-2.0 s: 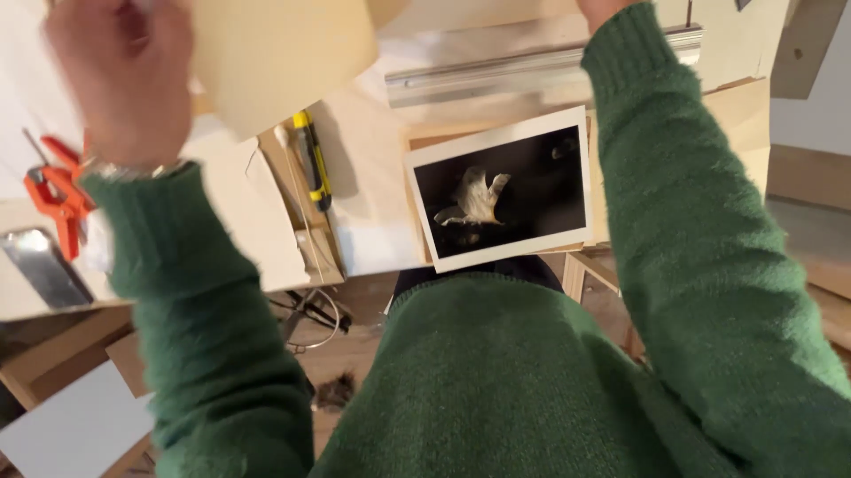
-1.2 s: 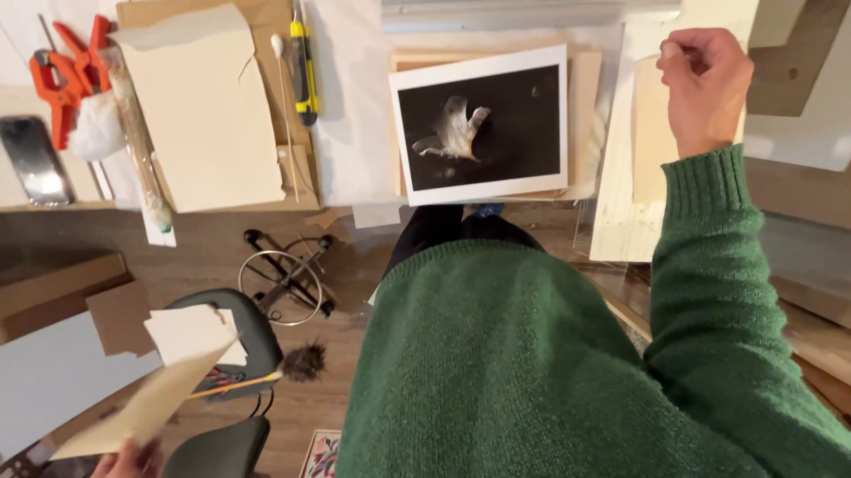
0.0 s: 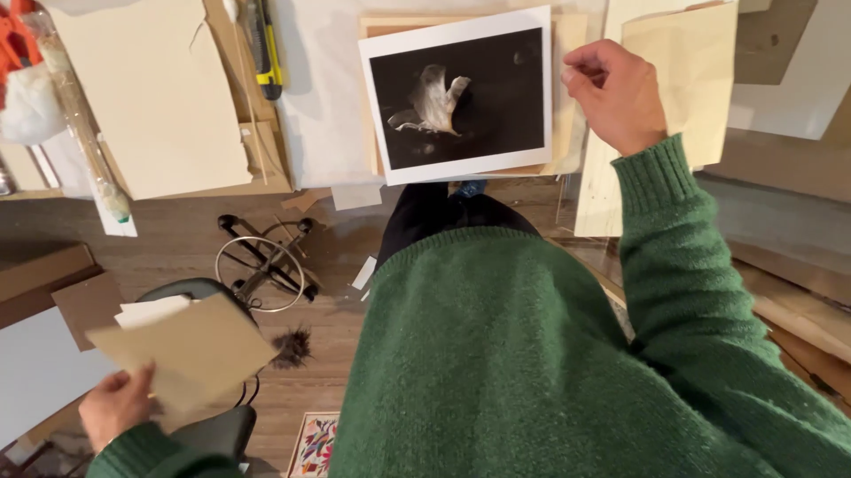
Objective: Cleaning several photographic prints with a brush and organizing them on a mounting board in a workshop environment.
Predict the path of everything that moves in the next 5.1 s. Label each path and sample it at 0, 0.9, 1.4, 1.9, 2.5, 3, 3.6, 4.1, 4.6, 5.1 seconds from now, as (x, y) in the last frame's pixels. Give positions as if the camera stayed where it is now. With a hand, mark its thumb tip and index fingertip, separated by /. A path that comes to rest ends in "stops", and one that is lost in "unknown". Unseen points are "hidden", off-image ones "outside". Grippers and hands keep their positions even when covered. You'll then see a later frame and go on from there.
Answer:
cream paper sheet: (183, 356) (304, 219) (365, 215) (383, 191) (389, 191) (391, 191) (416, 241) (409, 118) (445, 84) (450, 80)
left hand: (150, 373)/(143, 390) (309, 249)/(311, 211) (377, 201)/(360, 160) (381, 185)/(369, 144) (381, 181)/(371, 142) (381, 182)/(369, 144) (390, 280)/(402, 273) (306, 109)/(282, 73) (351, 88)/(343, 74) (355, 92)/(345, 77)
right hand: (567, 73)/(569, 62) (568, 122)/(572, 111) (555, 140)/(564, 125) (543, 157)/(553, 138) (540, 164)/(551, 140) (542, 162)/(555, 139) (508, 260)/(480, 169) (532, 157)/(524, 135) (565, 92)/(575, 81) (569, 89)/(582, 76)

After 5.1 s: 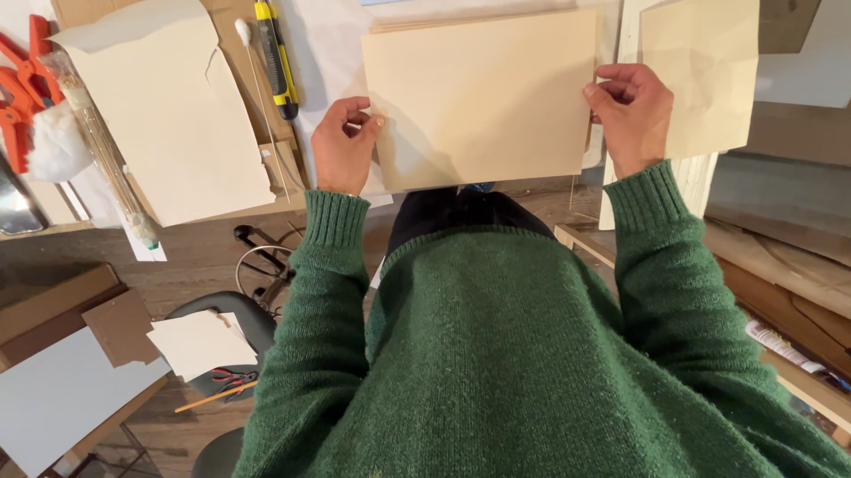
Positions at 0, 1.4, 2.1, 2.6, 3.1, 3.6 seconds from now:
cream paper sheet: (481, 101) (481, 92) (481, 92) (484, 67) stops
left hand: (378, 117)/(367, 103) (378, 107)/(367, 92) (379, 109)/(368, 94) (363, 111)/(353, 96) (359, 113)/(350, 102) (355, 161)/(347, 153)
right hand: (589, 89)/(600, 75) (590, 80)/(601, 62) (590, 80)/(601, 64) (605, 75)/(612, 63) stops

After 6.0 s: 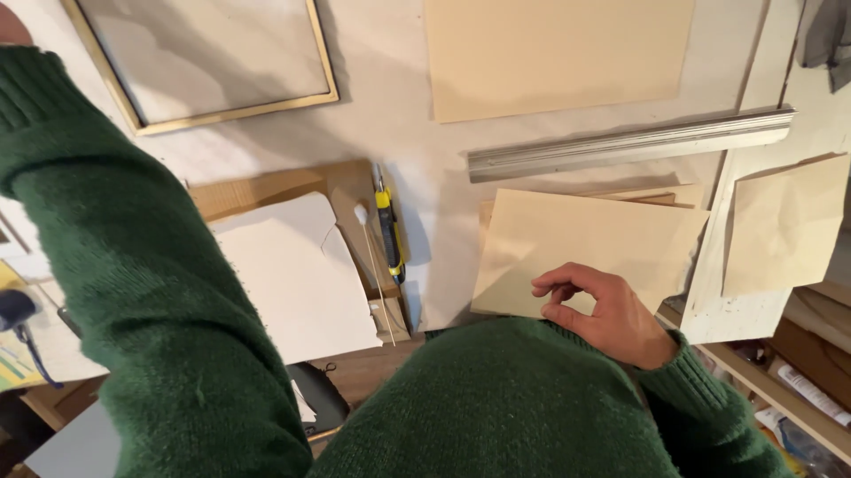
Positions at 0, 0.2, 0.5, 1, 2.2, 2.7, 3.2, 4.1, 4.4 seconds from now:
photo print of figure in red patterned fabric: hidden hidden (274, 96) (750, 336) (782, 443) (765, 412) (811, 422) outside outside
right hand: (547, 311)/(537, 288) (551, 312)/(539, 289) (620, 271)/(597, 250) outside/(829, 341) outside/(822, 453) (840, 466)/(828, 441) outside outside outside

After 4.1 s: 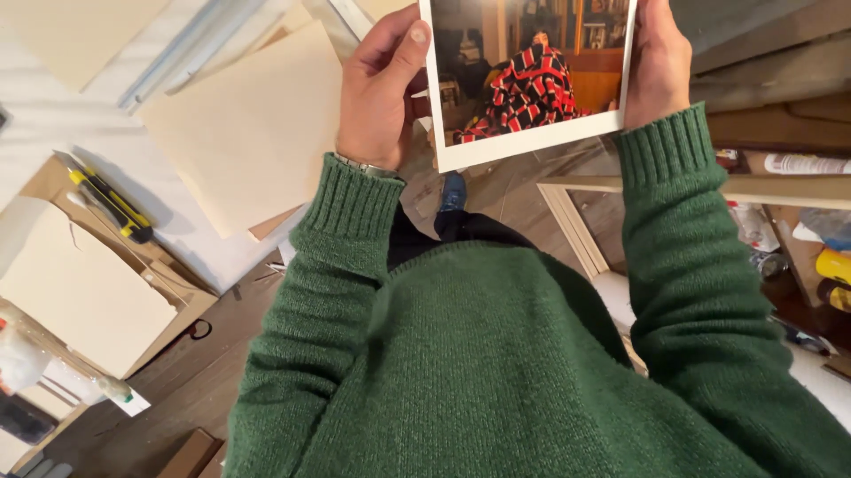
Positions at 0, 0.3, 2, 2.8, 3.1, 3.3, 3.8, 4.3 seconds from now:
photo print of figure in red patterned fabric: (529, 60) (513, 23) (330, 49) (486, 72) (465, 100) (455, 101) (439, 91) (436, 93)
flat brush with wooden handle: hidden hidden hidden (514, 101) (768, 9) (592, 94) (521, 155) (696, 73)
left hand: (418, 29)/(435, 10) outside (260, 147)/(241, 113) (415, 155)/(402, 121) (396, 175)/(382, 135) (390, 177)/(374, 135) (370, 168)/(355, 126) (365, 168)/(347, 126)
right hand: outside outside outside (608, 104)/(589, 99) (818, 36)/(804, 14) (686, 116)/(666, 111) (611, 160)/(593, 153) (734, 98)/(712, 96)

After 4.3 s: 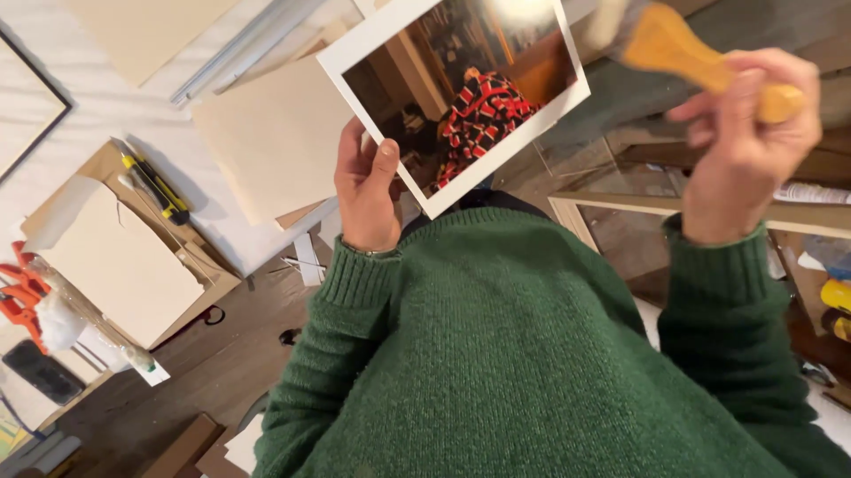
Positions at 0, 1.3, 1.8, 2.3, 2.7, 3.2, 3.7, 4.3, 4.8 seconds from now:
photo print of figure in red patterned fabric: (459, 82) (445, 83) (442, 87) (429, 104) (432, 103) (433, 100) (431, 95) stops
flat brush with wooden handle: (691, 60) (741, 96) (639, 153) (604, 151) (589, 159) (588, 157) (582, 157) stops
left hand: (392, 147)/(377, 110) (380, 149)/(365, 119) (361, 157)/(349, 128) (361, 180)/(333, 135) (373, 174)/(347, 133) (369, 170)/(351, 135) (367, 164)/(348, 124) (354, 161)/(345, 128) (345, 155)/(338, 122)
right hand: (726, 81)/(706, 79) (779, 92)/(763, 99) (636, 85)/(614, 93) (608, 89)/(589, 98) (592, 95)/(570, 105) (592, 93)/(571, 101) (593, 93)/(580, 102) stops

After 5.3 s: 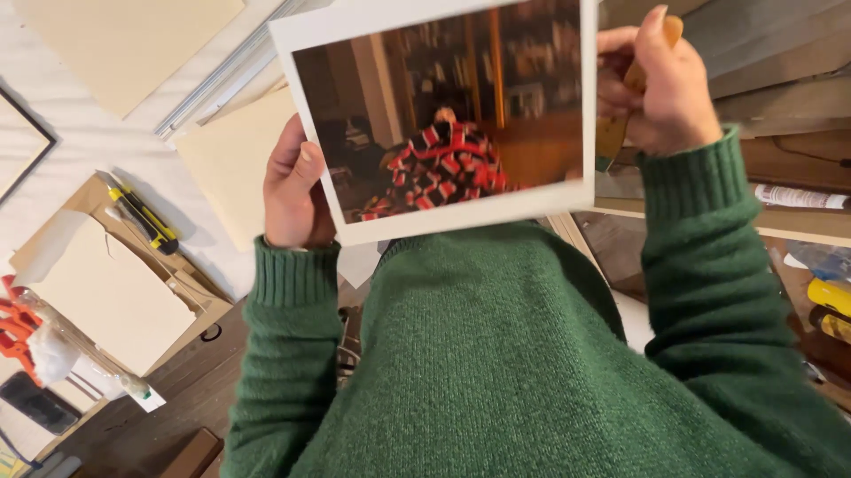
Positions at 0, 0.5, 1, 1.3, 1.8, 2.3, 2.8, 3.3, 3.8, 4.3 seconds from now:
photo print of figure in red patterned fabric: (449, 113) (475, 135) (470, 78) (475, 74) (479, 85) (469, 81) (476, 82) (463, 84) (440, 75) (466, 84)
flat brush with wooden handle: (625, 106) (587, 32) (609, 86) (553, 174) (555, 185) (553, 186) (552, 184) (546, 185) (710, 120) (789, 20)
left hand: (306, 144)/(317, 103) (339, 82)/(374, 60) (416, 222)/(417, 159) (444, 221)/(418, 196) (430, 208)/(414, 164) (419, 196)/(415, 156) (420, 203)/(408, 156) (405, 209)/(383, 160) (388, 185)/(372, 137) (394, 203)/(373, 134)
right hand: (663, 12)/(601, 46) (564, 62)/(551, 84) (578, 76)/(569, 106) (568, 109)/(530, 113) (568, 122)/(547, 136) (563, 123)/(533, 127) (562, 126)/(539, 134) (548, 139)/(528, 147) (730, 164)/(695, 162) (846, 64)/(788, 84)

